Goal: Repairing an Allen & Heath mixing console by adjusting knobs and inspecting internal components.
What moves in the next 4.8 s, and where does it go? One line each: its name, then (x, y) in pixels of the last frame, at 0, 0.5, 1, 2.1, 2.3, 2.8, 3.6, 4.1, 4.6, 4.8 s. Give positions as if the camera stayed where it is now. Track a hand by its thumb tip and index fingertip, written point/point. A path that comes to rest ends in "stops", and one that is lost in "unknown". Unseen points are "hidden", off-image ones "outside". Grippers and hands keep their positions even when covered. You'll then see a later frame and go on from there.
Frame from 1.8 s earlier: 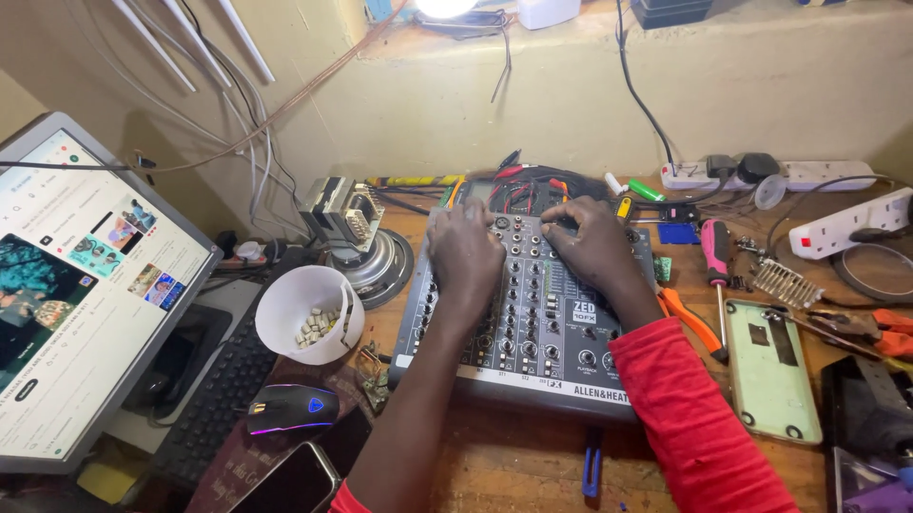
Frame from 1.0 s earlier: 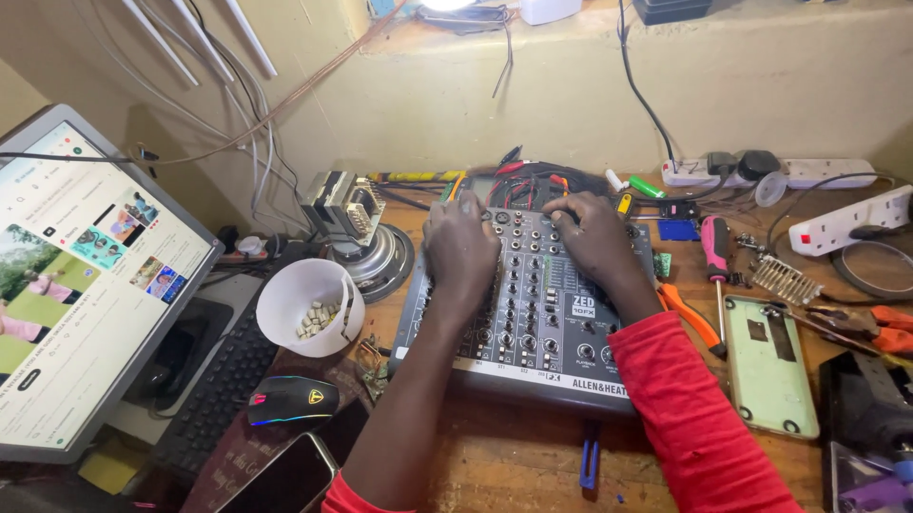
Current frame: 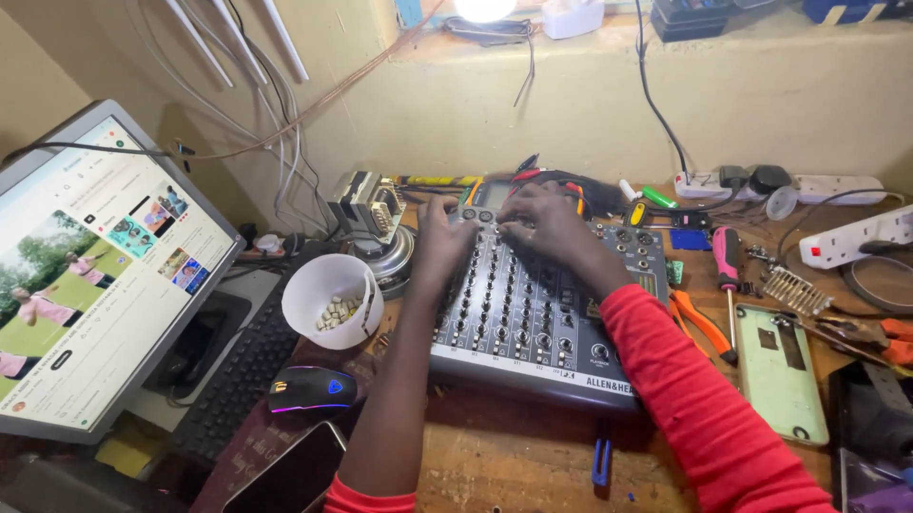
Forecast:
left hand: (476, 229)/(459, 207) (477, 217)/(459, 202) (508, 232)/(491, 225) (751, 320)/(757, 307) (754, 305)/(763, 280) (750, 310)/(757, 302) (723, 262)/(723, 259) (698, 277)/(707, 270) (700, 275)/(710, 267) (690, 271)/(701, 260)
right hand: (506, 230)/(501, 223) (498, 229)/(502, 226) (581, 221)/(572, 203) (795, 307)/(793, 311) (807, 308)/(798, 315) (811, 309)/(801, 315) (790, 310)/(803, 306) (779, 327)/(802, 322) (770, 311)/(756, 301) (750, 304)/(747, 303)

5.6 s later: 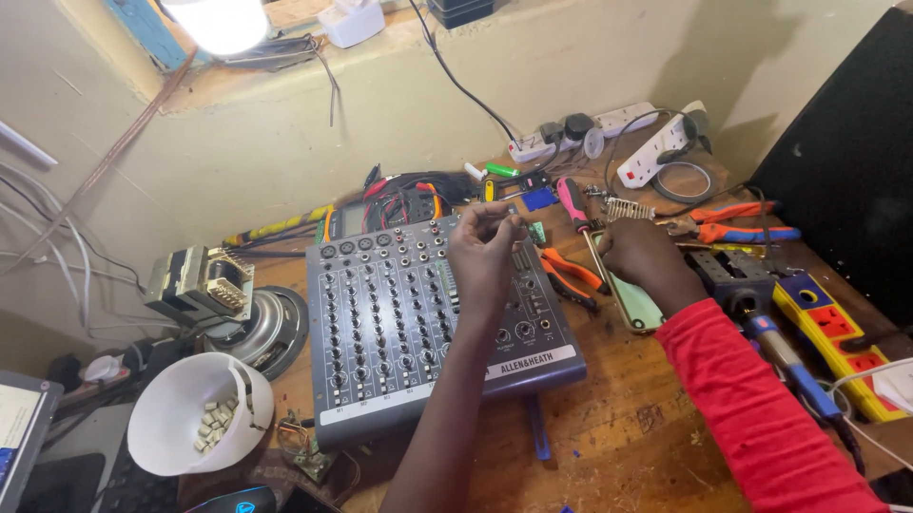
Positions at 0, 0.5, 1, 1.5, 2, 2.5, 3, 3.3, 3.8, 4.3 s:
small metal jack nut: (512, 215) (488, 211) (442, 206) (337, 235) (318, 262) (316, 261) (323, 257) (322, 256) (321, 255) (310, 253)
small metal jack nut: hidden (522, 200) (450, 199) (342, 229) (329, 257) stops
left hand: (517, 222)/(512, 209) (492, 216)/(479, 206) (442, 206)/(437, 197) (342, 234)/(334, 218) (321, 263)/(314, 253) (318, 264)/(311, 255) (322, 256)/(313, 252) (322, 257)/(313, 251) (320, 256)/(314, 254) (308, 255)/(311, 253)
right hand: (611, 258)/(600, 257) (529, 211)/(516, 203) (458, 202)/(449, 193) (348, 230)/(338, 224) (330, 259)/(332, 255) (344, 254)/(331, 253) (339, 261)/(342, 258) (343, 257)/(346, 251) (340, 261)/(347, 256) (336, 263)/(346, 256)

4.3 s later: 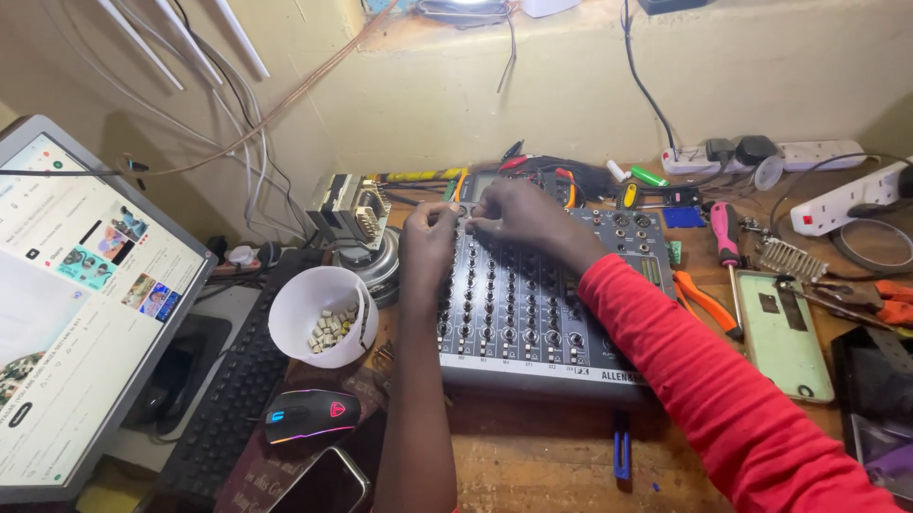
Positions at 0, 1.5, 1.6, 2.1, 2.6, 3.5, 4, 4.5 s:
left hand: (456, 210)/(455, 210) (453, 211)/(454, 208) (454, 210)/(453, 207) (454, 206)/(451, 204) (454, 206)/(451, 205) (460, 211)/(455, 206) (646, 230)/(647, 214) (772, 373)/(769, 365)
right hand: (474, 226)/(483, 221) (468, 213)/(475, 212) (470, 224)/(476, 221) (473, 223)/(485, 224) (466, 219)/(482, 223) (484, 218)/(488, 220) (771, 245)/(801, 239) (783, 273)/(803, 265)

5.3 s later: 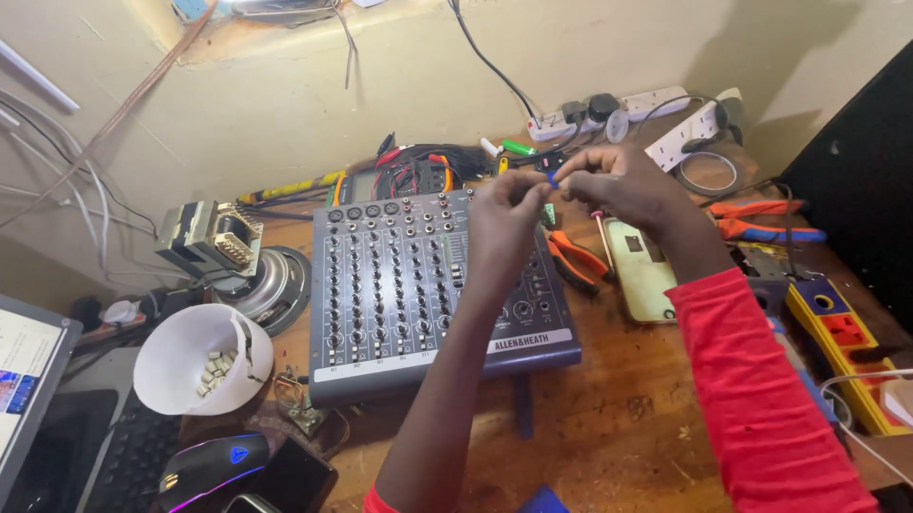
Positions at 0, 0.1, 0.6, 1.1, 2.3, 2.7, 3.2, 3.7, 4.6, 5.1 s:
small metal jack nut: (555, 185) (533, 182) (499, 171) (486, 179) (500, 160) (493, 158) (495, 164) (502, 172) (490, 211) (490, 213)
left hand: (544, 190)/(550, 185) (526, 182)/(526, 173) (489, 169)/(494, 160) (481, 180)/(484, 174) (498, 164)/(493, 149) (493, 164)/(485, 150) (495, 169)/(489, 162) (501, 175)/(509, 175) (476, 213)/(477, 203) (481, 218)/(476, 211)
right hand: (565, 186)/(557, 180) (536, 188)/(526, 179) (501, 173)/(498, 163) (488, 182)/(485, 164) (510, 162)/(500, 152) (504, 161)/(497, 150) (499, 169)/(498, 155) (504, 174)/(504, 162) (495, 218)/(492, 210) (497, 218)/(495, 211)

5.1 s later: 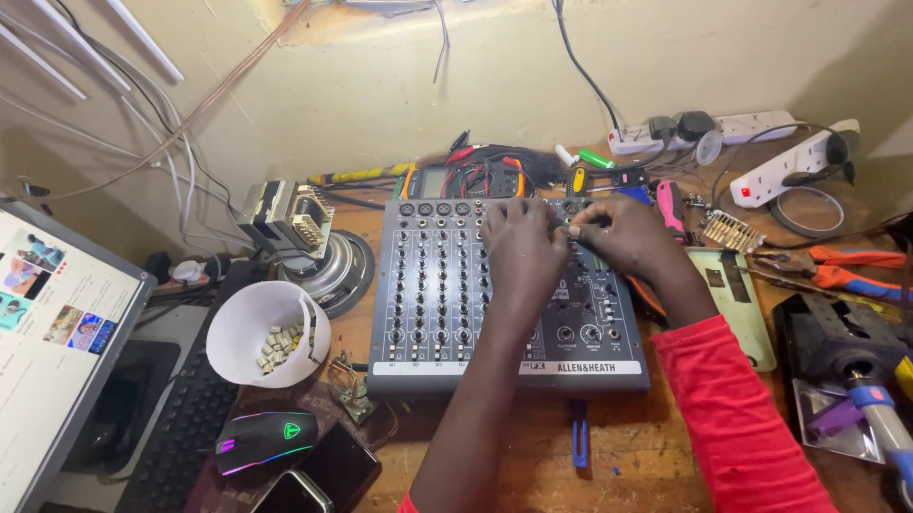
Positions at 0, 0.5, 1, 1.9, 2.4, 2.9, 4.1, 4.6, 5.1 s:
left hand: (558, 232)/(553, 224) (552, 224)/(550, 218) (554, 226)/(550, 219) (559, 228)/(555, 219) (561, 231)/(564, 225) (583, 238)/(577, 233) (571, 240)/(589, 238) (582, 231)/(590, 237) (575, 227)/(596, 195)
right hand: (576, 234)/(572, 226) (574, 230)/(572, 225) (572, 236)/(576, 231) (581, 235)/(568, 226) (593, 234)/(585, 230) (713, 162)/(702, 151) outside (613, 215)/(620, 194) (609, 227)/(615, 201)

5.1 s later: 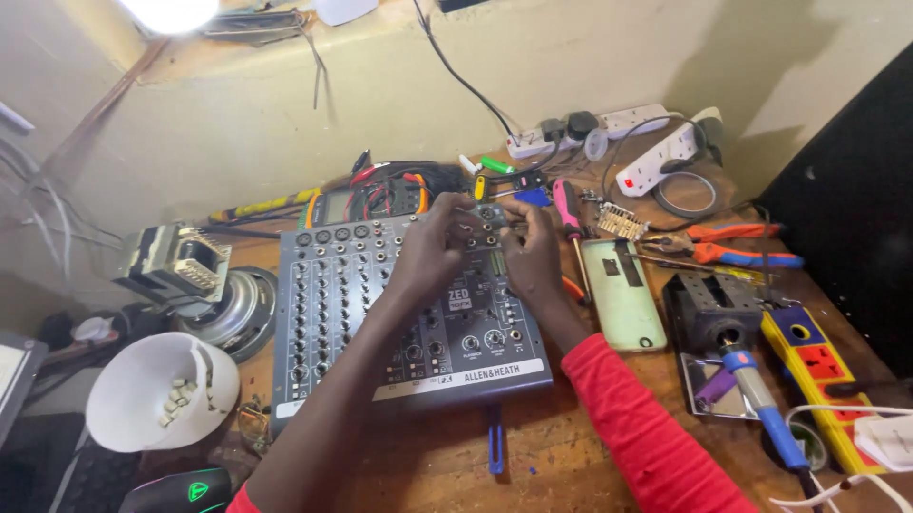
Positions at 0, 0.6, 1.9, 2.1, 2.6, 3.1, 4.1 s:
grey Allen & Heath mixing console: (408, 312) (408, 312) (408, 312) (408, 312) (408, 312) (408, 312) (378, 302)
left hand: (459, 239)/(473, 206) (465, 242)/(483, 216) (468, 243)/(475, 225) (462, 244)/(472, 232) (468, 243)/(461, 244) (476, 244)/(468, 241) (510, 359)/(509, 270)
right hand: (501, 233)/(504, 207) (505, 232)/(504, 208) (507, 232)/(504, 207) (509, 233)/(504, 208) (501, 233)/(502, 206) (489, 235)/(502, 217) (534, 245)/(538, 214)

